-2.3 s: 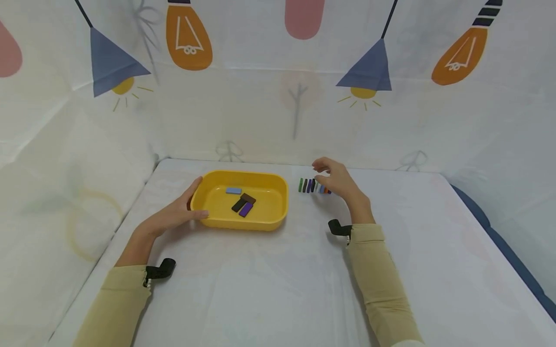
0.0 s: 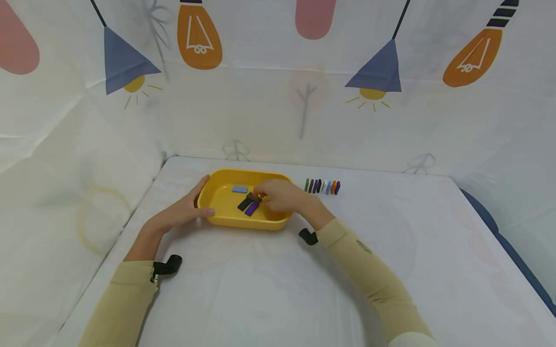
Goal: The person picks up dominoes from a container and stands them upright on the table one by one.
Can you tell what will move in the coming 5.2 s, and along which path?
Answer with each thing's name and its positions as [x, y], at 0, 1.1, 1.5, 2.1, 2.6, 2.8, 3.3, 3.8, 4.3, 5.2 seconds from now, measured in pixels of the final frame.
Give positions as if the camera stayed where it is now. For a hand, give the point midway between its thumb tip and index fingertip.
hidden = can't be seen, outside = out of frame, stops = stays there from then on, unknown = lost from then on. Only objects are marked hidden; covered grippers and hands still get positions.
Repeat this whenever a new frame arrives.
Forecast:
purple domino: [252, 208] [250, 212] [255, 208] [259, 199] [268, 192] [273, 189] [286, 182] [301, 181] [316, 180] [341, 174]
right hand: [260, 202] [251, 214] [257, 213] [261, 205] [269, 199] [274, 194] [285, 189] [302, 185] [318, 184] [342, 177]

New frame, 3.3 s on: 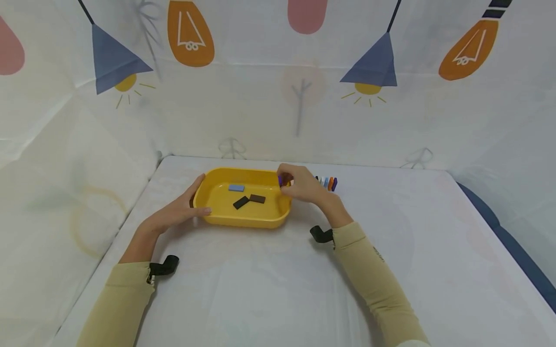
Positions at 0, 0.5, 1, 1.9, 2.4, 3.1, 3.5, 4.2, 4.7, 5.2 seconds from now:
purple domino: [281, 180] [297, 178] [312, 177] [337, 171] [341, 173] [340, 183] stops
right hand: [281, 187] [298, 183] [314, 181] [339, 174] [345, 175] [343, 185] [342, 186] [342, 186] [344, 186] [351, 179]

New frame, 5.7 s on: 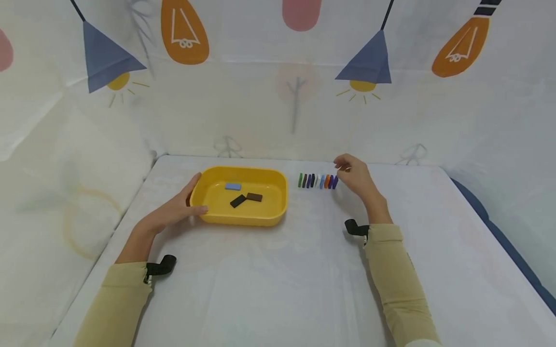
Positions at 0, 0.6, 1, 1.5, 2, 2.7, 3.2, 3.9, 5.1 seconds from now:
brown domino: [255, 197] [255, 197] [255, 197] [255, 197] [255, 197] [255, 197] [251, 196] [253, 200] [261, 185]
right hand: [340, 167] [317, 168] [298, 171] [276, 176] [260, 185] [251, 194] [250, 197] [255, 202] [260, 191]

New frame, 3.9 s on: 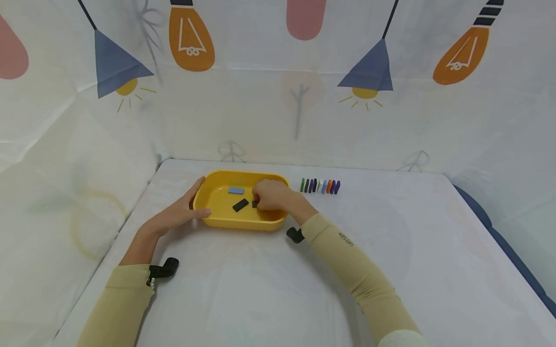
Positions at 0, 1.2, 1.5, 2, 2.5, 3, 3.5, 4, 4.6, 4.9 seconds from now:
brown domino: [255, 203] [263, 189] [268, 185] [279, 180] [290, 178] [301, 179] [316, 179] [329, 176] [344, 176] [346, 177]
right hand: [257, 206] [262, 195] [266, 191] [277, 185] [289, 182] [300, 182] [315, 182] [328, 179] [345, 177] [349, 178]

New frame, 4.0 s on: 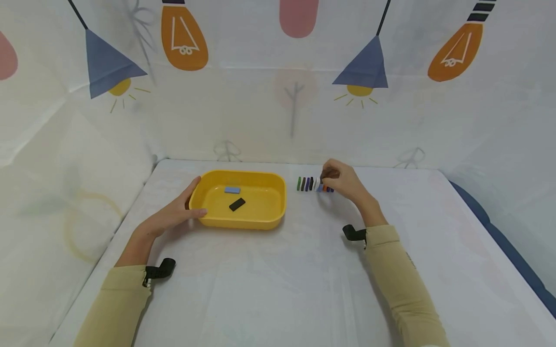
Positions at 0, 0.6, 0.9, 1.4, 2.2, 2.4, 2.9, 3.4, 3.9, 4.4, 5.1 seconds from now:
brown domino: [325, 174] [339, 174] [341, 175] [341, 182] [339, 184] [339, 184] [339, 184] [336, 187] stops
right hand: [324, 177] [341, 175] [345, 177] [344, 183] [342, 186] [341, 186] [342, 183] [339, 170] [315, 168] [291, 174] [264, 191]

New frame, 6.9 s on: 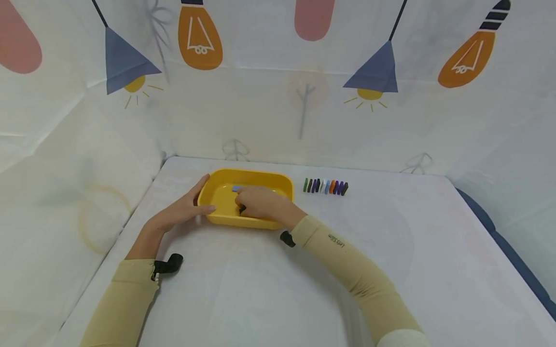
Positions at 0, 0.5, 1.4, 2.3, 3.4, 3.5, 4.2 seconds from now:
black domino: [242, 209] [244, 210] [250, 200] [272, 180] [312, 176] [315, 176] [334, 174]
right hand: [240, 215] [244, 211] [251, 204] [273, 184] [313, 178] [316, 177] [336, 176]

